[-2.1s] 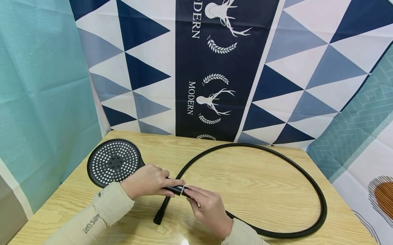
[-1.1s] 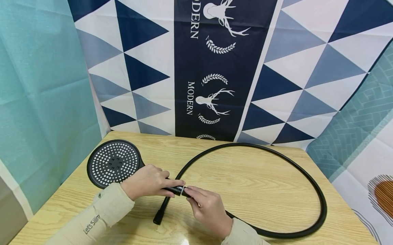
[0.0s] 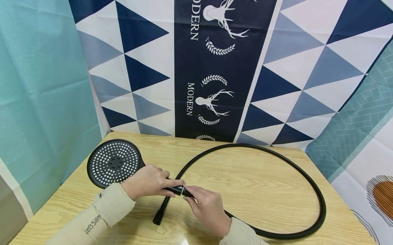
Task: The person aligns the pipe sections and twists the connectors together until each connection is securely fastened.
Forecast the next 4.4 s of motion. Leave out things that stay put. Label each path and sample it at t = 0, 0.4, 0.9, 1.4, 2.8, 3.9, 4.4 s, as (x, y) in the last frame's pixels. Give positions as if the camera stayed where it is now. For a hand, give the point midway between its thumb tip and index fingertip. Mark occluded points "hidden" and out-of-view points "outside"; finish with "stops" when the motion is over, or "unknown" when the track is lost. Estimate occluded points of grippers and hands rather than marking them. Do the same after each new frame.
black handheld shower head: (123, 166) (122, 166) (121, 172) (127, 174) (138, 175) (134, 177) (137, 179)
black flexible shower hose: (295, 166) (294, 165) (291, 165) (289, 165) (286, 166) (295, 169) (299, 174)
left hand: (184, 190) (183, 189) (177, 197) (176, 200) (180, 205) (175, 209) (177, 208)
right hand: (191, 193) (190, 195) (188, 200) (187, 207) (185, 177) (190, 169) (187, 155)

